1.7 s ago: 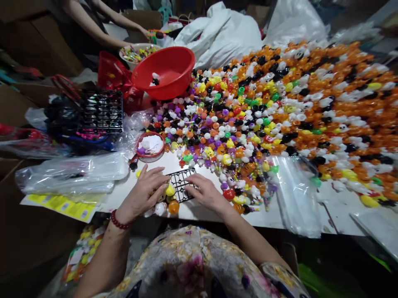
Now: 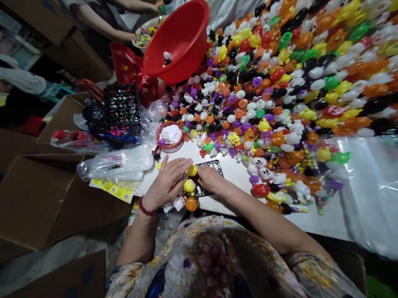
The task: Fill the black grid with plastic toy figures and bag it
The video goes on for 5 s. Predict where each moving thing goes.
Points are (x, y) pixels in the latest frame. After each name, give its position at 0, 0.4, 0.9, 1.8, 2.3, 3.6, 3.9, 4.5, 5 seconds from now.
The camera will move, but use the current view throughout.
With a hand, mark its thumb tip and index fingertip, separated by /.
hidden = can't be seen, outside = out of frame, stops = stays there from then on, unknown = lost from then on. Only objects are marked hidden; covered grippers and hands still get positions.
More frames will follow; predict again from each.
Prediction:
yellow toy figure: hidden hidden hidden hidden hidden hidden hidden (222, 140) (195, 156)
left hand: (185, 177)/(193, 166) (188, 174)/(197, 163) (194, 179)/(198, 180) (192, 175)/(196, 167) (180, 169)/(186, 159) (185, 167)/(188, 150) (186, 166)/(191, 163) (186, 167)/(190, 166) (185, 169)/(189, 166)
right hand: (197, 176)/(190, 174) (196, 177)/(192, 176) (195, 177)/(191, 175) (248, 155)/(247, 152) (215, 164)/(214, 164) (181, 155)/(190, 168) (199, 155)/(201, 160) (225, 154)/(226, 151) (195, 165)/(192, 162)

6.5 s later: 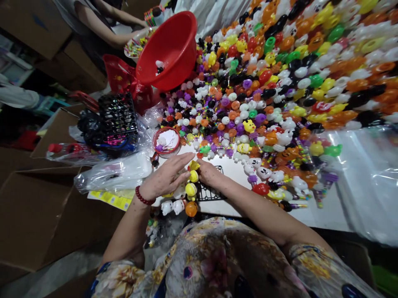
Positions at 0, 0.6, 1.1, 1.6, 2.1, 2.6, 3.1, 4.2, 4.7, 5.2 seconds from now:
black plastic grid: (207, 185) (207, 188) (203, 180) (205, 177) (208, 171) (206, 169) (209, 167) (211, 190) (209, 178) (212, 186)
red toy figure: (261, 190) (261, 190) (261, 190) (261, 190) (216, 193) (212, 178) (202, 180) (198, 205) hidden hidden
purple toy figure: (252, 179) (252, 179) (252, 179) (252, 179) (252, 179) (252, 179) (252, 179) (206, 182) (205, 187) (203, 193)
left hand: (188, 174)/(196, 157) (201, 172)/(200, 175) (210, 227)/(223, 214) (207, 204)/(208, 191) (212, 197)/(210, 182) (210, 197)/(209, 184) (210, 199)/(211, 184) (193, 201)/(198, 187) (199, 196)/(207, 184) (196, 195)/(205, 184)

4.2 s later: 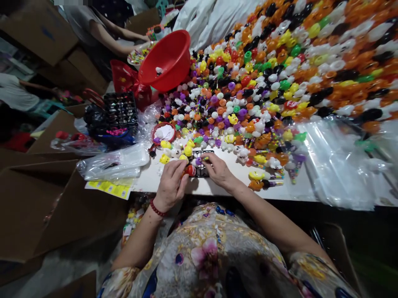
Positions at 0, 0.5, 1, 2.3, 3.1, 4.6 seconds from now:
yellow animal toy figure: (256, 175) (256, 175) (257, 176) (194, 164) hidden hidden
orange and black toy figure: (256, 185) (256, 185) (256, 185) (256, 185) (256, 185) (210, 162)
left hand: (186, 175)/(190, 160) (192, 173)/(198, 160) (189, 173)/(197, 161) (191, 172)/(198, 158) (192, 170)/(199, 155) (189, 165)/(197, 152)
right hand: (204, 161)/(198, 158) (192, 168)/(186, 169) (277, 177)/(270, 178) (196, 170)/(191, 165) (193, 169)/(188, 167) (228, 166)/(222, 167)

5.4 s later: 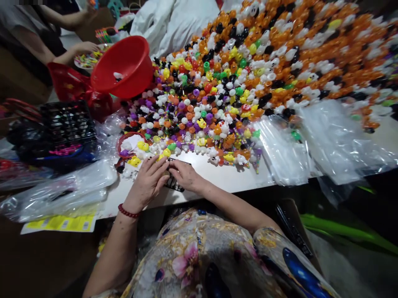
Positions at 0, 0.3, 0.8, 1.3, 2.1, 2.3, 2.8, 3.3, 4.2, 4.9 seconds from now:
white toy figure: hidden hidden (214, 160) (204, 151) (173, 162) (171, 162) hidden hidden hidden hidden
small red-topped toy stick: hidden hidden hidden hidden (220, 165) (220, 165) (220, 165) (204, 163) (174, 159) (176, 163)
right hand: (170, 169)/(165, 169) (233, 162)/(226, 158) (230, 155)/(226, 154) (206, 160)/(206, 158) (173, 168)/(169, 167) (171, 168)/(167, 168) (169, 170)/(167, 169) (212, 169)/(207, 163) (176, 157)/(172, 156) (206, 165)/(202, 161)

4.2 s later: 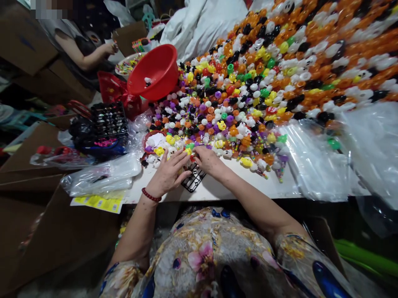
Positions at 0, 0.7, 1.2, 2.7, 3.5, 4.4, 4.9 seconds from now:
small red-topped toy stick: (193, 158) (194, 162) (194, 162) (202, 155) hidden hidden hidden
yellow and white toy figure: (246, 162) (246, 162) (243, 161) (235, 161) (223, 160) (196, 152) (193, 157)
left hand: (188, 171)/(191, 157) (189, 172)/(194, 157) (189, 173)/(194, 159) (199, 152)/(199, 155) (193, 154)/(191, 159) (190, 155)/(189, 156) (193, 160)/(196, 159)
right hand: (194, 157)/(190, 155) (223, 168)/(219, 163) (252, 173)/(252, 174) (232, 176)/(232, 175) (212, 167)/(211, 167) (194, 162)/(191, 157) (191, 162)/(189, 160)

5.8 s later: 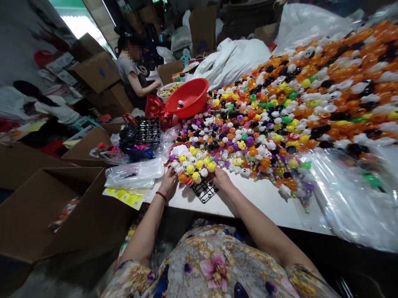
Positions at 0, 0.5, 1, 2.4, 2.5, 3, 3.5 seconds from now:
black plastic grid: (203, 187) (205, 189) hidden (214, 179) (214, 179) (211, 179) (215, 174)
red toy figure: (188, 181) (191, 185) (204, 189) (204, 189) (204, 189) hidden hidden
orange pumpkin toy figure: hidden hidden hidden (229, 176) (229, 174) (220, 178) (217, 182)
left hand: (181, 173)/(178, 165) (189, 181)/(185, 173) unknown
right hand: (208, 174)/(205, 172) (209, 174)/(205, 172) (254, 186)/(255, 180) (226, 190)/(225, 189) (223, 188)/(222, 187) (216, 187)/(215, 186) (217, 189)/(212, 187)

